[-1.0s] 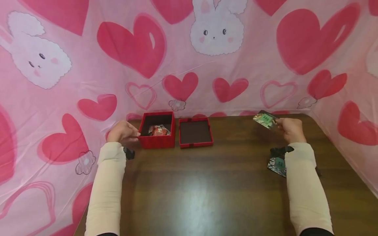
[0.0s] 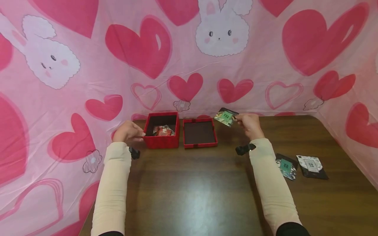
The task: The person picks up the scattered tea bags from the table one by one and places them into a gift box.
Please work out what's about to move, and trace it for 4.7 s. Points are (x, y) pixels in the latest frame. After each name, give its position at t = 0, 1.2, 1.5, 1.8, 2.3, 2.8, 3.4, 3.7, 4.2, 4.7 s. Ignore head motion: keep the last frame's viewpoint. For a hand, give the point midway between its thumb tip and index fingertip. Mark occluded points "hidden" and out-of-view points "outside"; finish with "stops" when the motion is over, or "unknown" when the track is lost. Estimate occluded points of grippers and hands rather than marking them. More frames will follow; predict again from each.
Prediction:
light green tea bag: (226, 117) (180, 120) (169, 119) (160, 122) (161, 131) stops
right hand: (238, 117) (190, 118) (179, 119) (172, 121) (192, 122) (222, 126) (260, 133) (277, 141) (297, 152) (299, 163)

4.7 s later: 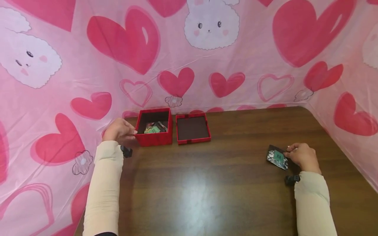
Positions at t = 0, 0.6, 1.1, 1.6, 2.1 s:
teal patterned tea bag: (278, 157) (277, 154) (276, 136) (255, 124) hidden
right hand: (290, 154) (295, 154) (294, 139) (270, 126) unknown

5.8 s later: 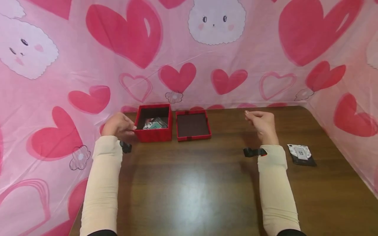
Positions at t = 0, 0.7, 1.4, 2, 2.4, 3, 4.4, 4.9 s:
white and black tea bag: (302, 155) (302, 155) (302, 155) (300, 154) (300, 148) (300, 138) (234, 112) (212, 108)
right hand: (247, 113) (302, 130) (308, 146) (315, 152) unknown

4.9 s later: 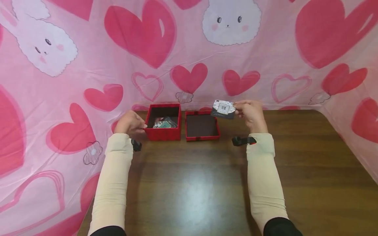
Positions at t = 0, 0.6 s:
white and black tea bag: (223, 109) (190, 106)
right hand: (233, 104) (200, 100)

